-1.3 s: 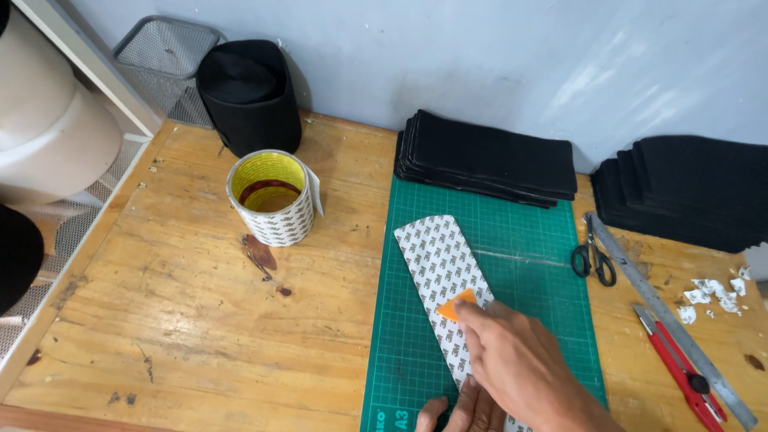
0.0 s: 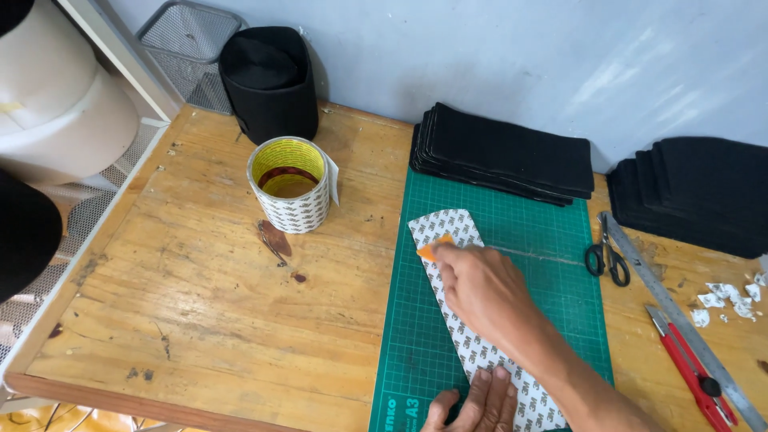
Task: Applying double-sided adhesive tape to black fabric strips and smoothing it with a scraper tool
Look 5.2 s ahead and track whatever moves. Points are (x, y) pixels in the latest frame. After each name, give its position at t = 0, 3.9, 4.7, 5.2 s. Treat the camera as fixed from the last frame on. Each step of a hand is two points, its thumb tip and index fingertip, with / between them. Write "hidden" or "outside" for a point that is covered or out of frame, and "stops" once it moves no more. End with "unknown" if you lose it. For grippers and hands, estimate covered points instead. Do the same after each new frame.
black fabric strip with white patterned tape backing: (478, 322) (478, 322) (487, 337) (482, 334)
orange plastic scraper: (436, 248) (464, 206) (561, 263) (562, 262)
left hand: (498, 409)/(510, 388) (504, 392)/(503, 381) (481, 294)/(501, 246) (463, 298)/(485, 254)
right hand: (449, 275)/(436, 261) (471, 219)/(463, 207) (560, 281)/(571, 246) (559, 279)/(569, 245)

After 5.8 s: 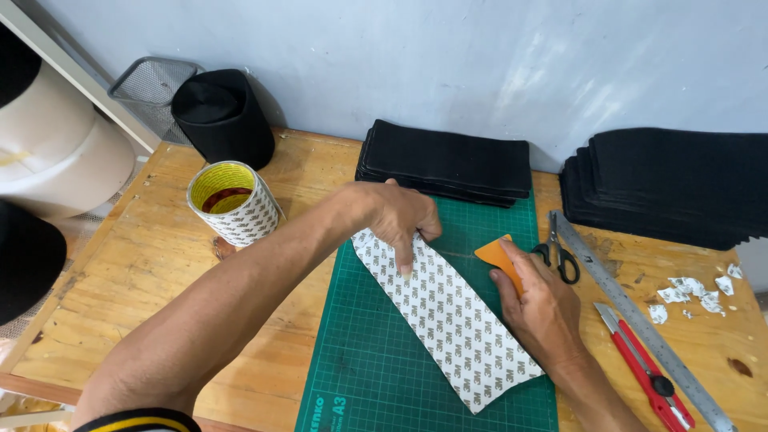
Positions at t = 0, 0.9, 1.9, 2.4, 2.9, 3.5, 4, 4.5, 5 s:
black fabric strip with white patterned tape backing: (439, 310) (333, 348) (390, 312) (415, 312) stops
orange plastic scraper: (498, 254) (498, 253) (498, 255) (498, 256) (500, 270) (430, 284) (453, 304) (391, 248) (404, 281)
left hand: (406, 279)/(408, 237) (302, 254)/(305, 254) (389, 347)/(379, 311) (413, 397)/(377, 326) (442, 424)/(461, 388) (451, 404)/(457, 381) (452, 409)/(457, 378) (451, 417)/(456, 381) (445, 423)/(461, 386)
right hand: (495, 272)/(503, 239) (495, 273)/(503, 240) (494, 273)/(505, 239) (494, 275)/(506, 240) (504, 293)/(500, 263) (438, 304)/(428, 286) (463, 328)/(449, 309) (408, 257)/(397, 255) (413, 298)/(402, 293)

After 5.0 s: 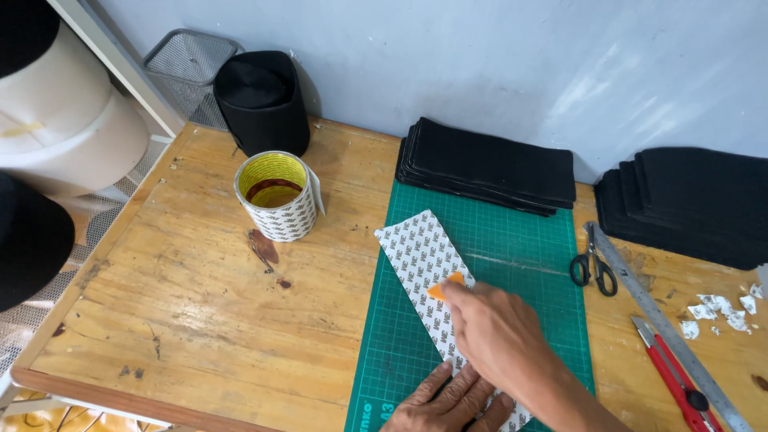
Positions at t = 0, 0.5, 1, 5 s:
orange plastic scraper: (445, 287) (469, 352) (449, 320) (453, 238)
left hand: outside/(512, 398) (485, 422)/(503, 397) (486, 428)/(506, 404) unknown
right hand: (456, 306)/(441, 299) (479, 373)/(463, 356) (466, 335)/(453, 340) (468, 247)/(453, 242)

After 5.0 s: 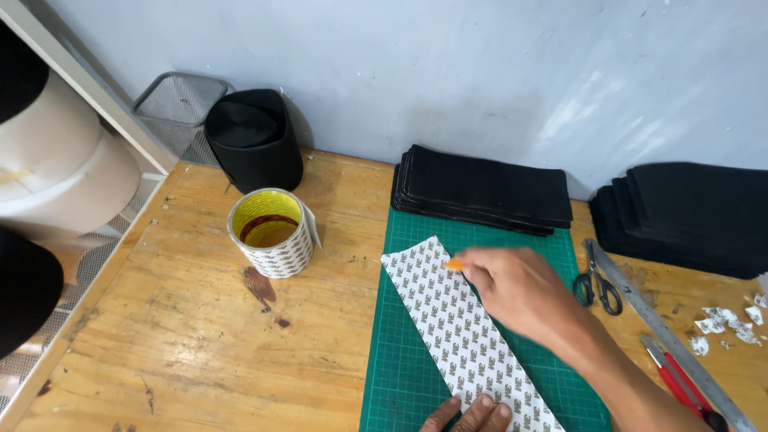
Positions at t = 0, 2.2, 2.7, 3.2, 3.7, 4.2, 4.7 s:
black fabric strip with white patterned tape backing: (466, 342) (466, 342) (466, 342) (466, 342) (466, 342) (459, 344) (380, 284)
orange plastic scraper: (456, 264) (411, 254) (507, 367) (448, 243) (587, 298) (619, 322) (652, 331)
right hand: (472, 273)/(456, 268) (431, 279)/(419, 275) (514, 392)/(499, 355) (453, 253)/(444, 238) (568, 307)/(567, 287) (578, 328)/(572, 300) (563, 334)/(561, 307)

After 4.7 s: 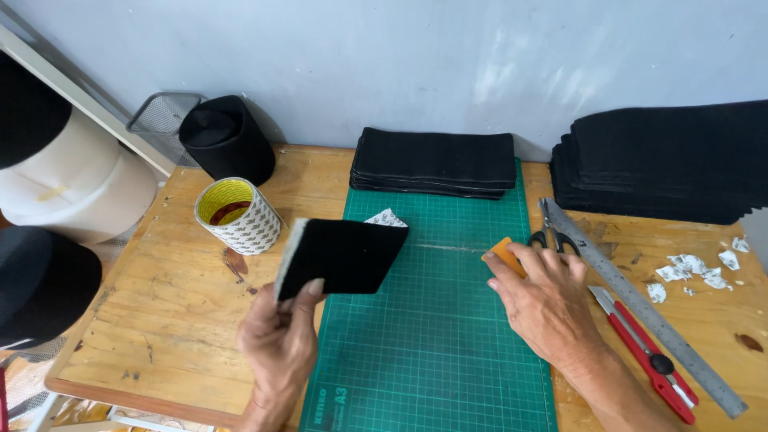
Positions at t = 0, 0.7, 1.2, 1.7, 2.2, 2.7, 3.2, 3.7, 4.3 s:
black fabric strip with white patterned tape backing: (342, 254) (288, 213) (292, 213) (285, 217) (270, 228) (262, 229) (184, 231) (396, 249) (463, 298)
left hand: (316, 292)/(311, 288) (235, 226)/(229, 224) (237, 224)/(230, 218) (224, 227)/(222, 228) (195, 244)/(191, 251) (181, 258)/(167, 257) (119, 267)/(121, 292) (314, 236)/(301, 262) (406, 252)/(395, 240)
right hand: (494, 283)/(490, 258) (493, 285)/(487, 255) (442, 253)/(426, 225) (381, 253)/(401, 210) (380, 253)/(399, 211) (382, 253)/(400, 211) (385, 253)/(402, 211) (460, 228)/(435, 239) (446, 258)/(443, 258)

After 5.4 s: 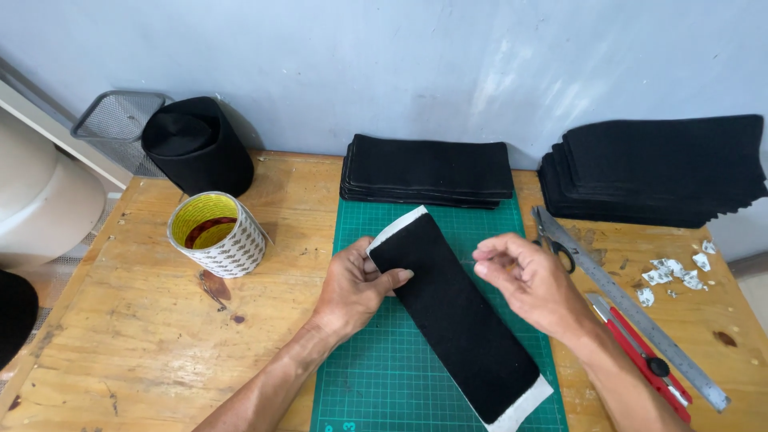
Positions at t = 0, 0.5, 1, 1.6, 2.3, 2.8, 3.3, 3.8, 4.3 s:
black fabric strip with white patterned tape backing: (456, 314) (455, 333) (463, 349) (445, 301) (430, 291) (425, 271) (438, 272) (436, 275) (434, 294)
left hand: (410, 272)/(400, 261) (408, 262)/(413, 272) (417, 271)/(424, 284) (384, 246)/(381, 239) (409, 265)/(398, 241) (405, 271)/(396, 233) (407, 280)/(404, 236) (390, 263)/(391, 234) (378, 244)/(361, 253)
right hand: (484, 270)/(479, 253) (463, 271)/(461, 258) (461, 263)/(466, 263) (456, 280)/(459, 257) (471, 295)/(473, 252) (464, 327)/(464, 282) (469, 324)/(477, 296) (475, 323)/(482, 303) (467, 329)/(496, 323)

